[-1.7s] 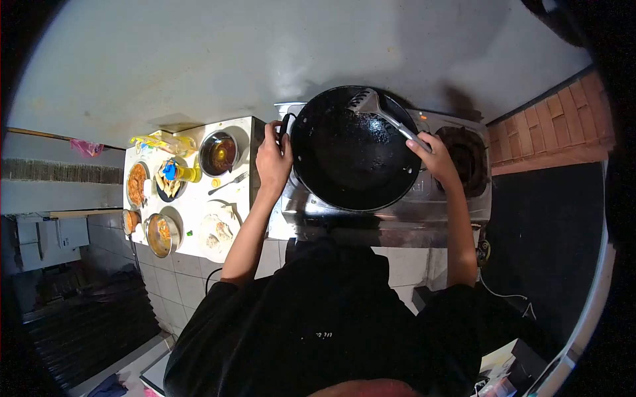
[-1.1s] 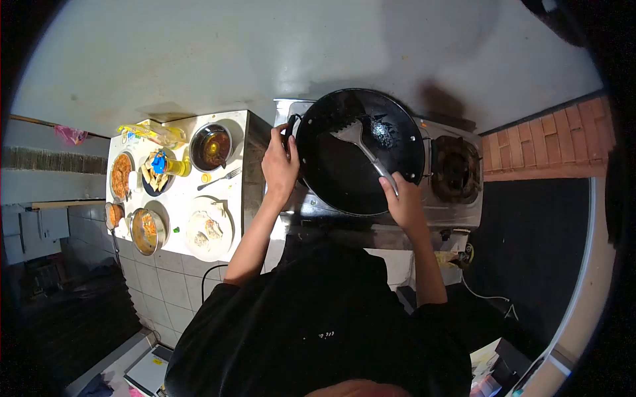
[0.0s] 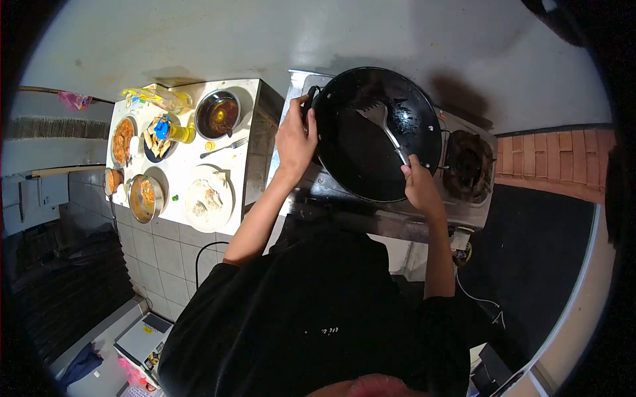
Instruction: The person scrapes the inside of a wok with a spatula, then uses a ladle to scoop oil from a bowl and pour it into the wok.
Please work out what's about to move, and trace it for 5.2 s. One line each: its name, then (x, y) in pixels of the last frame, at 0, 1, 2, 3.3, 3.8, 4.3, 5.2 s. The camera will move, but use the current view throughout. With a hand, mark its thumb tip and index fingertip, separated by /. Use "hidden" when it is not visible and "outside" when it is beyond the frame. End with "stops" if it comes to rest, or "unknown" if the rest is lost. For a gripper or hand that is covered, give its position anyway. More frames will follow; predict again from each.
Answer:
black wok: (377, 134) (378, 134) (379, 135) (349, 123) stops
slotted metal spatula: (393, 139) (375, 100) (417, 121) (398, 108) (389, 136) (377, 164) (387, 172)
left hand: (311, 112)/(305, 101) (318, 113)/(312, 101) (317, 110)/(310, 100) (275, 115)/(268, 103) (272, 125)/(265, 121) (242, 163)/(235, 160) (185, 198)/(188, 193)
right hand: (404, 167)/(409, 167) (386, 134)/(389, 130) (423, 154)/(425, 150) (417, 136)/(420, 126) (409, 164)/(416, 158) (392, 194)/(399, 181) (223, 134)/(232, 125)

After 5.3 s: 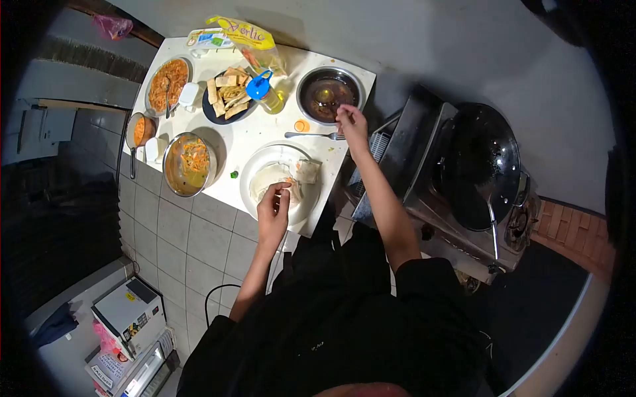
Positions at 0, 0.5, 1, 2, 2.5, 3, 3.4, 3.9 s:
steel bowl of dark oil: (330, 95) (330, 95) (330, 96) (330, 98) (336, 109) (333, 118) (352, 148) (395, 234)
small metal ladle: (336, 107) (332, 95) (348, 102) (355, 102) (372, 119) (356, 131) (380, 164) (421, 252)
left hand: (286, 190)/(289, 186) (291, 150)/(284, 146) (304, 102)/(304, 109) (305, 114)/(302, 105) (306, 128)/(305, 116) (304, 135)/(302, 126) (320, 165)/(317, 159) (358, 244)/(350, 243)
right hand: (337, 109)/(338, 107) (345, 103)/(342, 95) (368, 102)/(359, 101) (369, 110)/(364, 104) (385, 116)/(387, 110) (359, 142)/(363, 131) (377, 175)/(381, 161) (410, 252)/(416, 237)

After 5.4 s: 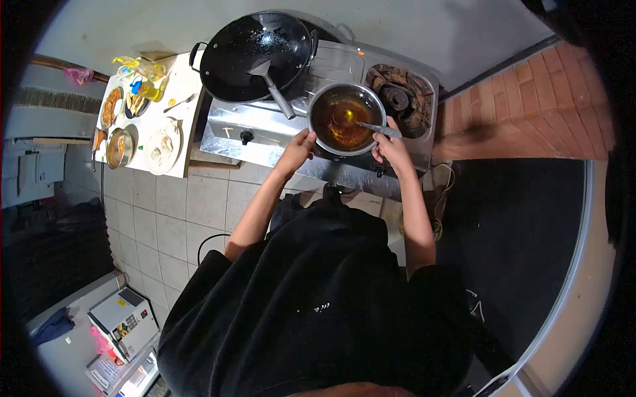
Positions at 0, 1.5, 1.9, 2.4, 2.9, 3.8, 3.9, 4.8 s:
steel bowl of dark oil: (346, 118) (335, 103) stops
small metal ladle: (369, 125) (350, 101) (349, 103) (351, 104) (352, 90) (341, 111) stops
left hand: (316, 132)/(320, 137) (315, 135)/(315, 139) (314, 134)/(314, 139) (306, 136)/(307, 141) (305, 140)/(304, 139) (316, 156)/(309, 136) (315, 156)/(308, 137) (308, 156)/(301, 141)
right hand: (375, 135)/(381, 116) (371, 94)/(364, 96) (367, 98)/(362, 98) (366, 98)/(362, 99) (374, 115)/(360, 107) (355, 106)/(352, 105) stops

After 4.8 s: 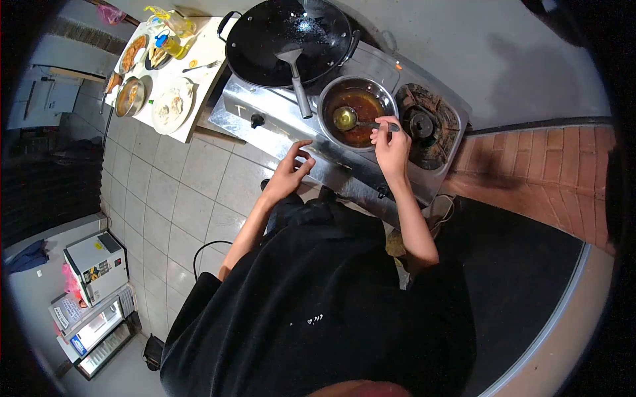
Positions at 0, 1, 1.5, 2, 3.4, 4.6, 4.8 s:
small metal ladle: (366, 123) (385, 112) (382, 102) (360, 49) (364, 115) stops
left hand: (314, 161)/(311, 143) (311, 160)/(309, 143) (309, 160)/(306, 143) (298, 162)/(294, 145) (303, 161)/(303, 147) (300, 166)/(300, 155) (301, 166)/(301, 156)
right hand: (383, 124)/(378, 121) (410, 112)/(402, 111) (413, 99)/(404, 98) (386, 34)/(379, 40) (382, 113)/(379, 111) stops

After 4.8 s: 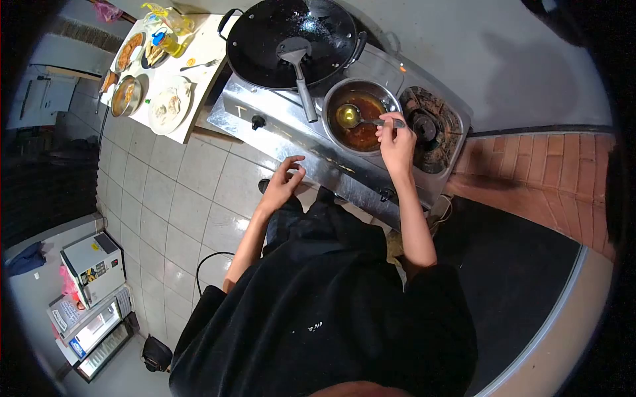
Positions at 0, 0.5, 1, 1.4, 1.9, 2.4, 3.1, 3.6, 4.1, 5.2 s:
small metal ladle: (369, 121) (371, 121) (380, 110) (367, 51) (309, 25) (349, 18) (366, 121) (364, 121) (365, 120) (380, 74)
left hand: (305, 170)/(304, 160) (307, 171)/(306, 158) (308, 172)/(308, 158) (301, 173)/(300, 160) (289, 171)/(289, 158) (291, 167)/(292, 155) (304, 167)/(305, 157) (304, 169)/(305, 160) (304, 169)/(304, 159) (302, 162)/(303, 152)
right hand: (387, 119)/(383, 118) (392, 120)/(385, 119) (410, 104)/(401, 105) (393, 35)/(385, 40) (312, 22)/(306, 17) (373, 7)/(368, 10) (381, 122)/(379, 119) (378, 122)/(377, 119) (379, 121)/(377, 118) (411, 67)/(402, 69)

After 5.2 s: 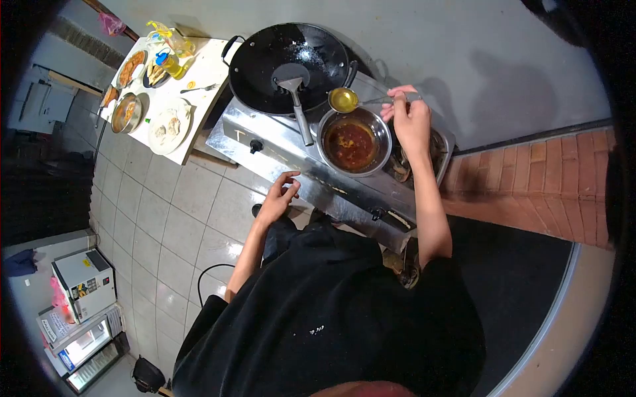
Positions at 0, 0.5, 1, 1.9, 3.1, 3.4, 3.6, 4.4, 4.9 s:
small metal ladle: (370, 100) (330, 47) (277, 33) (358, 142) (356, 149) (357, 149) (358, 150) (360, 96) (312, 59)
left hand: (299, 183)/(299, 174) (279, 183)/(281, 174) (259, 184)/(261, 175) (280, 171)/(283, 167) (286, 158)/(297, 174) (285, 157)/(297, 172) (284, 157)/(295, 172) (272, 154)/(285, 167) (256, 152)/(273, 166)
right hand: (397, 93)/(389, 95) (341, 32)/(337, 37) (284, 32)/(282, 27) (375, 147)/(371, 145) (373, 152)/(368, 149) (374, 152)/(370, 150) (378, 152)/(373, 151) (386, 90)/(379, 93) (318, 53)/(318, 51)

